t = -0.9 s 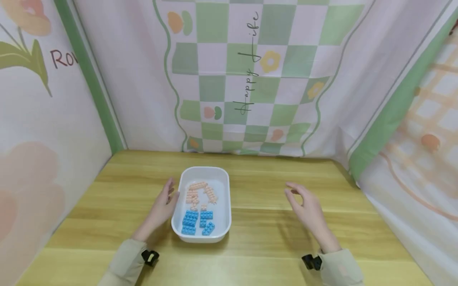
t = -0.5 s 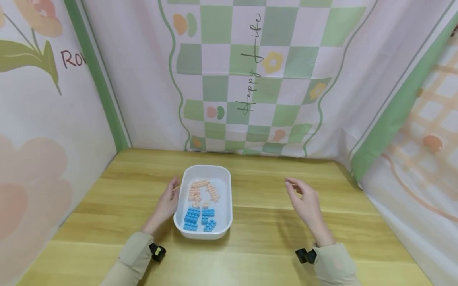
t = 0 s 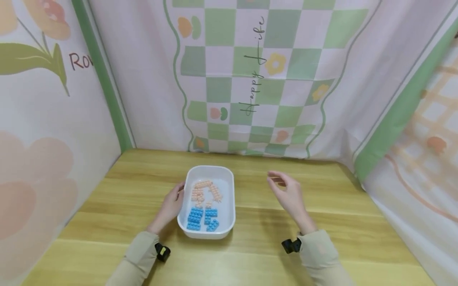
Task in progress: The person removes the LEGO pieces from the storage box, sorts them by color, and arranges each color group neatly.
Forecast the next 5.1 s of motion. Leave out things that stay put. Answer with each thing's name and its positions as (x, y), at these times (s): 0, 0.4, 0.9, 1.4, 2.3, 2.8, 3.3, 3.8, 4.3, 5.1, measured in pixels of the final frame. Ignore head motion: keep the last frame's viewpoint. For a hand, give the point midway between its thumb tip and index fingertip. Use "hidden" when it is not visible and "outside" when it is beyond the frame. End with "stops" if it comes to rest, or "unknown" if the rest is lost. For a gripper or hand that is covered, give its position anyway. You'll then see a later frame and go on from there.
right hand: (277, 176) (258, 172) (240, 171) (227, 171) (217, 174) (215, 177) (215, 180) (215, 182) (215, 181) (218, 175)

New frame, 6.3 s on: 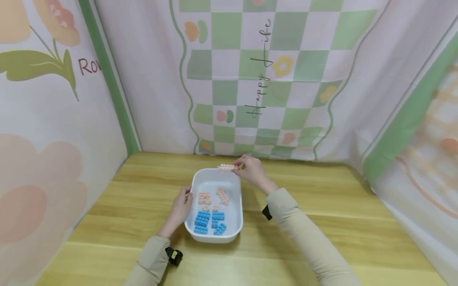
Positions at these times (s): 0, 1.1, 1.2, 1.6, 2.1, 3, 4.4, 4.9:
long peach LEGO piece with pegs: (228, 167) (255, 172) (257, 174) (262, 178) (264, 182) (262, 188) (255, 189) (255, 190)
right hand: (242, 168) (269, 174) (271, 175) (276, 180) (279, 184) (277, 189) (270, 189) (272, 186)

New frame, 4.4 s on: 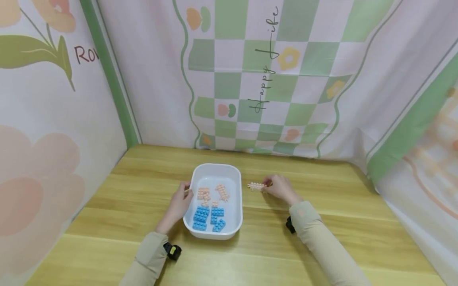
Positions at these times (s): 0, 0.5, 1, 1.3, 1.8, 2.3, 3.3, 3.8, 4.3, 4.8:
right hand: (271, 187) (274, 184) (276, 178) (273, 176) (260, 177) (241, 180) (226, 187) (228, 190) (232, 192) (233, 197)

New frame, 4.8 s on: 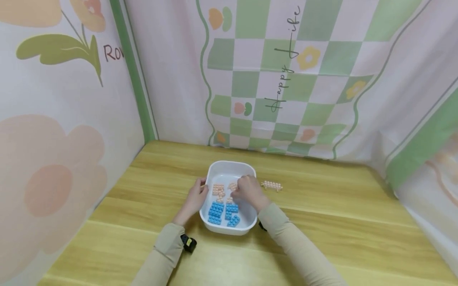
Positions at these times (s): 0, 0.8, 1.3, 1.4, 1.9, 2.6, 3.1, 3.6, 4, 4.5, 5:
long peach LEGO piece with pegs: (234, 188) (232, 181) (239, 180) (242, 179) (258, 181) (282, 181) (294, 186) (303, 186) (304, 189) (301, 190) (299, 191)
right hand: (247, 195) (241, 182) (247, 182) (250, 182) (266, 182) (292, 183) (305, 187) (315, 187) (317, 190) (313, 190) (310, 190)

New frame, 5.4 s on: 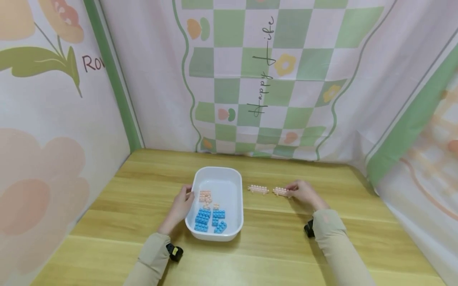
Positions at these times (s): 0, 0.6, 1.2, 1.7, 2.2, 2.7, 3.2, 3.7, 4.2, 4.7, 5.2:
right hand: (294, 191) (293, 192) (295, 188) (287, 178) (269, 171) (243, 175) (226, 183) (221, 187) (219, 190) stops

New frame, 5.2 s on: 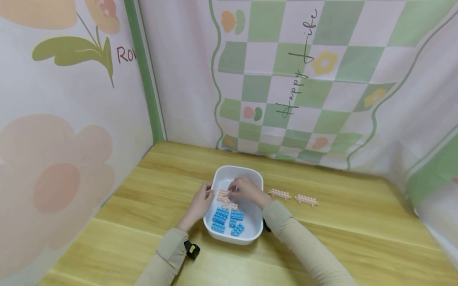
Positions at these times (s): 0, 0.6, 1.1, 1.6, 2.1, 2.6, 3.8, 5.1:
short peach LEGO brick: (224, 193) (227, 189) (236, 184) (252, 183) (269, 183) (291, 185) (327, 195) (332, 205)
right hand: (237, 194) (239, 188) (248, 183) (266, 184) (284, 184) (306, 188) (343, 197) (347, 207)

